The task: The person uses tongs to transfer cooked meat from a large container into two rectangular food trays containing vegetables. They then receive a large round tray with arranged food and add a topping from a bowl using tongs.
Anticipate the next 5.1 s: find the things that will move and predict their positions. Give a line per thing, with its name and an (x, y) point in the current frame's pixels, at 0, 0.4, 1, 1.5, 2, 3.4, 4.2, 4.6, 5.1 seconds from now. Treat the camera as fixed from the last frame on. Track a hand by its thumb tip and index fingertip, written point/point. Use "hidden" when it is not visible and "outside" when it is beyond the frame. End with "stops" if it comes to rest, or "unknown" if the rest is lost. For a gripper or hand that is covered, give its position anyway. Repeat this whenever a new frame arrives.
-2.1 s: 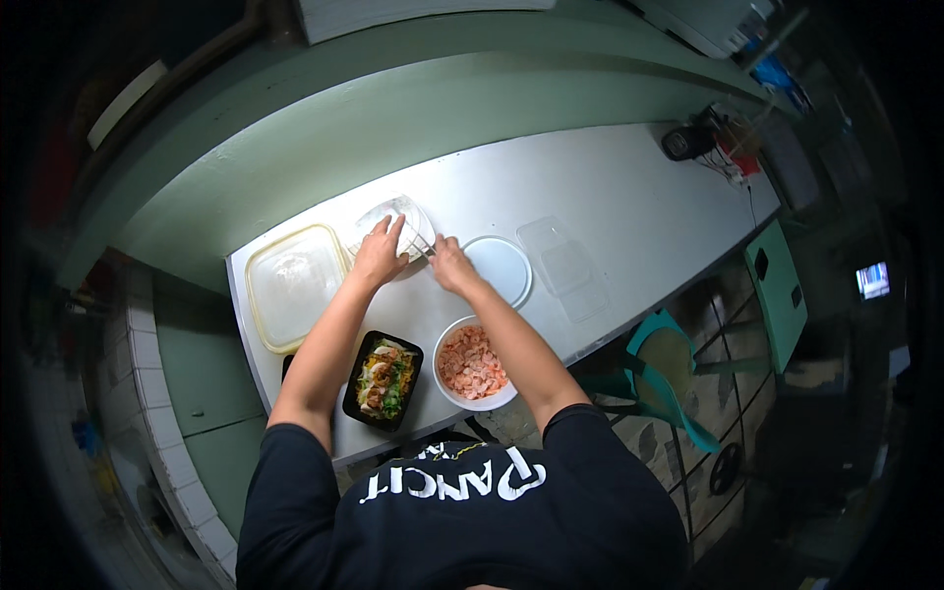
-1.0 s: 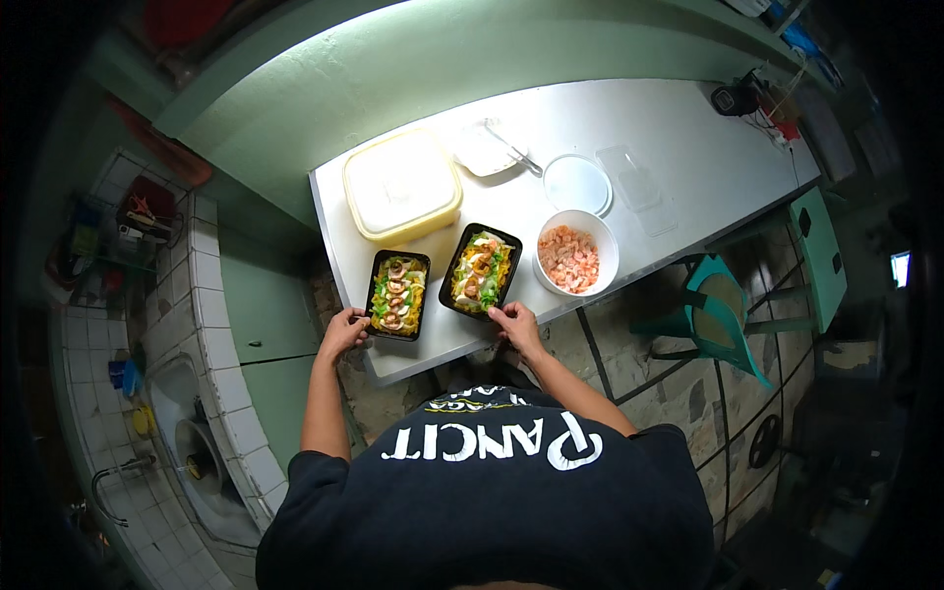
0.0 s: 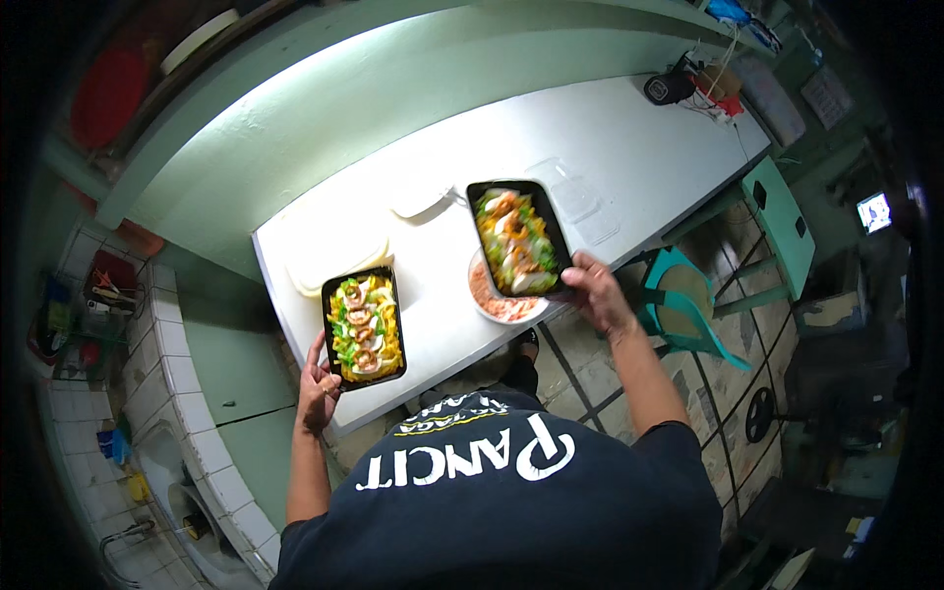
black rectangular food tray: (363, 326) (472, 152) (483, 144) (479, 149) stops
black rectangular food tray: (518, 237) (553, 129) (520, 133) stops
clear rectangular plastic lid: (568, 190) (568, 190) (568, 190) (568, 190) (586, 202) (473, 157) (478, 148) stops
clear rectangular plastic lid: (590, 214) (590, 214) (590, 214) (590, 214) (590, 214) (590, 214) (586, 109) (523, 122) (524, 121)
left hand: (342, 378)/(333, 334) (461, 197)/(448, 172) (475, 171)/(459, 161) (469, 171)/(457, 165) (567, 179)/(559, 184) (458, 163)/(444, 162) (580, 204)/(569, 201) (564, 219)/(559, 218) (557, 220)/(554, 219)
right hand: (567, 272)/(560, 262) (583, 142)/(574, 131) (547, 133)/(538, 128) (565, 176)/(568, 180) (590, 175)/(593, 176) (527, 143)/(529, 144) (590, 139)/(586, 125) (513, 144)/(509, 130) (520, 133)/(518, 120)

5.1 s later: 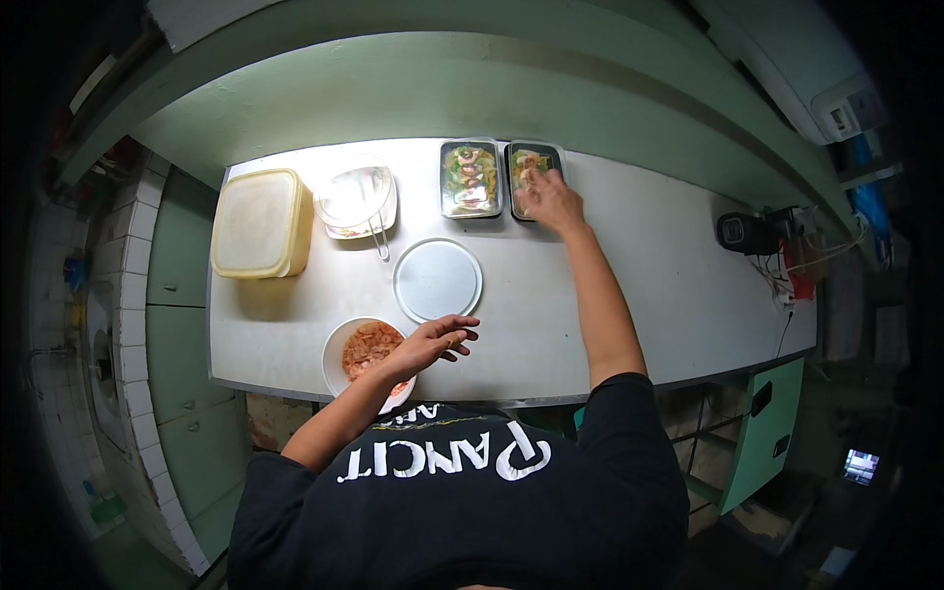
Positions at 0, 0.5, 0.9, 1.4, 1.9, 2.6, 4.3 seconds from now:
clear rectangular plastic lid: (472, 184) (472, 184) (472, 184) (472, 184) (472, 184) (468, 178) (359, 293)
right hand: (527, 192)/(539, 173) (555, 195)/(565, 182) (553, 196)/(565, 184) (516, 186)/(514, 154) (491, 198)/(489, 174) (486, 214)/(485, 200) (289, 464)/(285, 457)

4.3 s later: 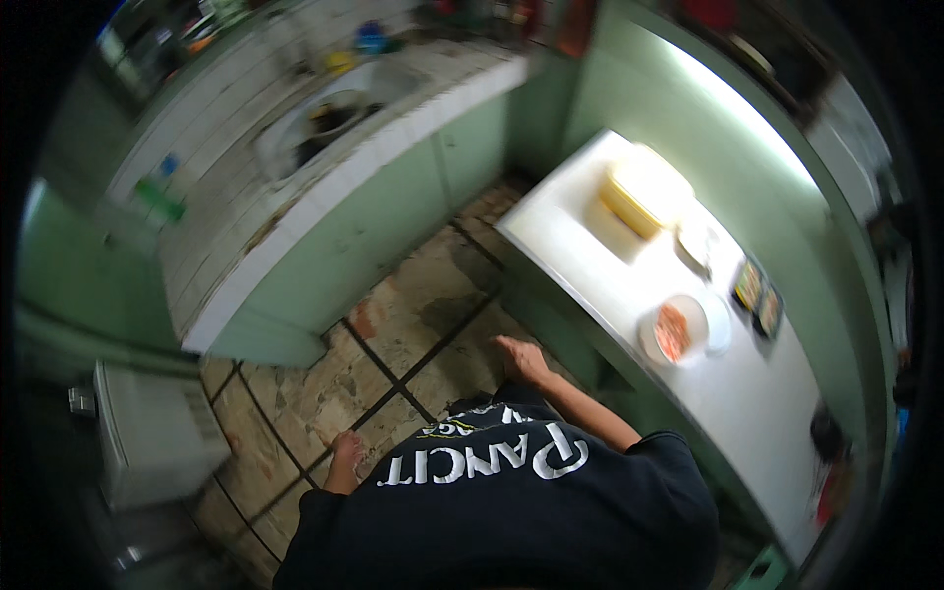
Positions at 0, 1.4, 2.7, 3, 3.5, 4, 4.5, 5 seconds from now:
left hand: (350, 431)/(354, 429) (468, 483)/(473, 480) (414, 553)/(415, 546) outside outside outside outside (269, 582)/(277, 588)
right hand: (499, 352)/(497, 344) (334, 363)/(332, 359) (278, 519)/(278, 517) (283, 561)/(284, 558) (270, 559)/(274, 559) outside (260, 550)/(263, 545) (308, 502)/(316, 501)

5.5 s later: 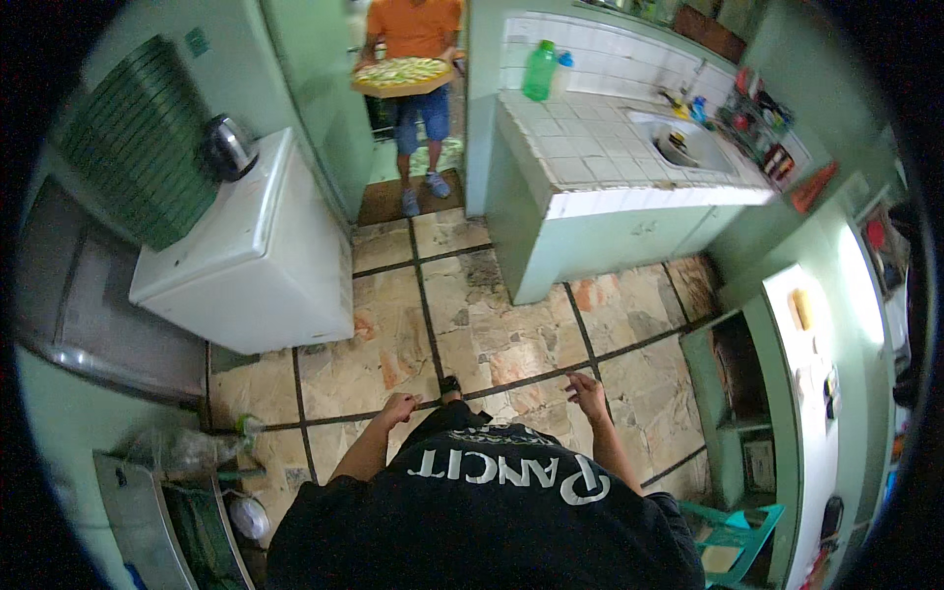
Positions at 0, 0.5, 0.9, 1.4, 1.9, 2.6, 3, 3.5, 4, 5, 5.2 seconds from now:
large octagonal tray of noodles with egg slices: (403, 74) (403, 74) (403, 74) (403, 74) (559, 139) (593, 105) (591, 80) (576, 117) (574, 131) (572, 141) (572, 141)
left hand: (421, 397)/(413, 410) (433, 341)/(425, 349) (460, 292)/(454, 303) (473, 240)/(475, 249) (497, 174)/(501, 186) (511, 121)/(511, 133) (528, 121)/(535, 127) (533, 123)/(539, 131) (514, 130)/(522, 137) (448, 81)/(450, 88) (404, 27)/(398, 31)
right hand: (573, 374)/(568, 375) (603, 240)/(596, 240) (631, 169)/(623, 172) (600, 130)/(599, 137) (578, 129)/(578, 145) (644, 133)/(637, 148) (659, 105)/(652, 116) (662, 150)/(650, 156) (644, 153)/(635, 158) (607, 78)/(566, 70) (533, 68)/(510, 79)

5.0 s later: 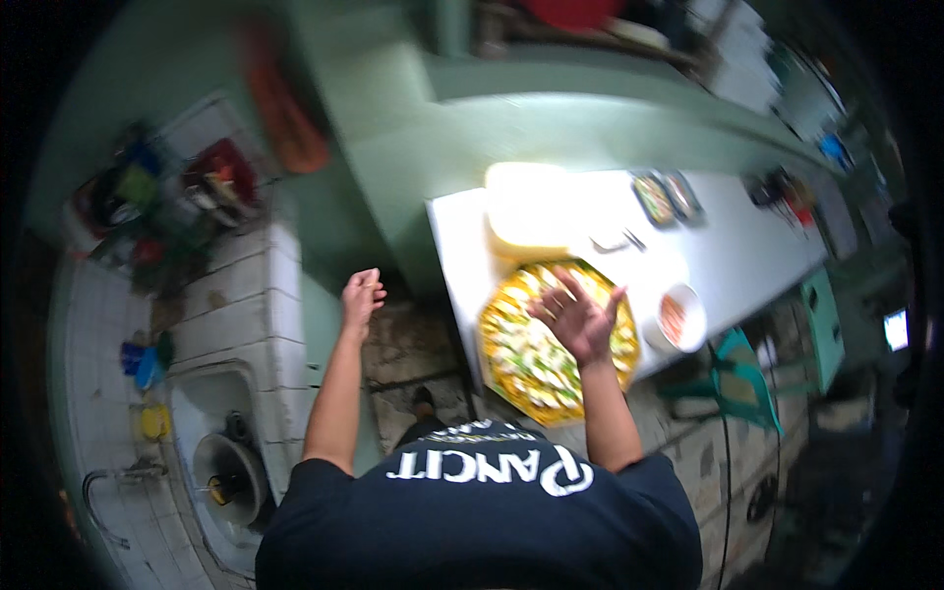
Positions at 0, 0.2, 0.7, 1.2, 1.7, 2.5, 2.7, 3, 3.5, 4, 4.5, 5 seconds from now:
metal tongs: (628, 235) (628, 235) (628, 235) (628, 235) (621, 229) (720, 300) (723, 333) (716, 333) (696, 321) (688, 318) (629, 317) (693, 333)
left hand: (372, 269)/(376, 273) (292, 180)/(286, 182) (289, 138)/(300, 139) (281, 164)/(293, 168) (382, 412)/(347, 396) (411, 462)/(405, 461) (421, 444)/(416, 439) (429, 438)/(423, 433) (415, 479)/(410, 477) (403, 470)/(399, 468) (399, 461)/(395, 460) (395, 460)/(392, 459)
right hand: (625, 286)/(565, 283) (505, 263)/(469, 284) (344, 174)/(349, 177) (321, 220)/(319, 185) (616, 252)/(620, 248) (719, 323)/(721, 319) (722, 353)/(724, 351) (710, 351)/(711, 349) (684, 335)/(688, 334) (691, 338)/(691, 336) (627, 338)/(628, 338) (701, 349)/(703, 352)

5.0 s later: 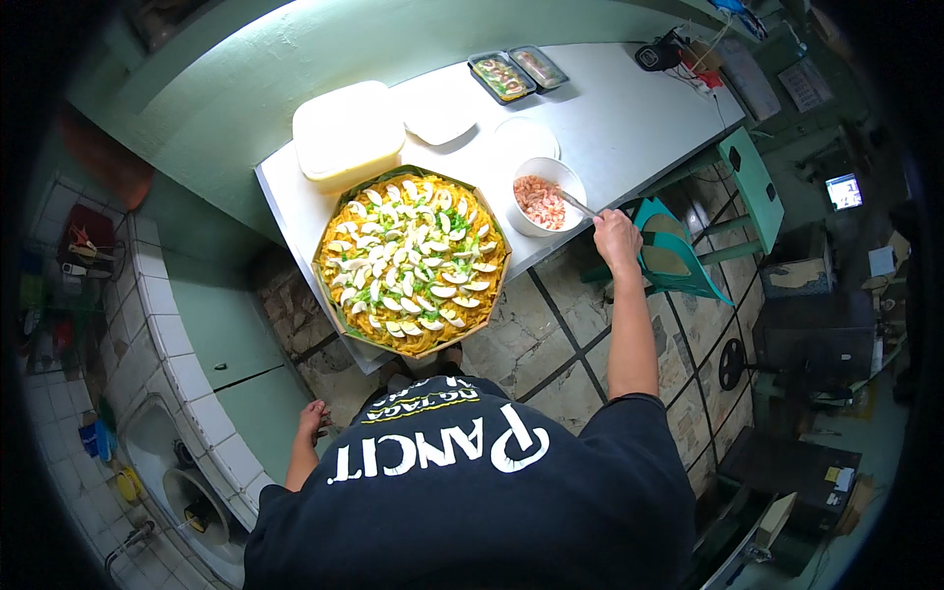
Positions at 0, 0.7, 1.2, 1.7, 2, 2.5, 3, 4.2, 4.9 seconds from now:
metal tongs: (577, 204) (528, 190) (417, 196) (568, 207) (570, 201) (539, 221) (520, 229) (573, 199) (436, 225)
left hand: (323, 399)/(322, 397) (321, 396)/(321, 395) (325, 411)/(327, 410) (321, 391)/(322, 389) (320, 375)/(319, 371) (320, 403)/(320, 401) (318, 385)/(318, 383) (318, 386)/(322, 387) (311, 376)/(313, 375)
right hand: (598, 217)/(604, 220) (557, 207)/(557, 202) (459, 202)/(461, 200) (589, 219)/(594, 222) (582, 212)/(590, 211) (576, 234)/(575, 233) (558, 243)/(558, 243) (594, 220)/(593, 220) (471, 251)/(470, 247)

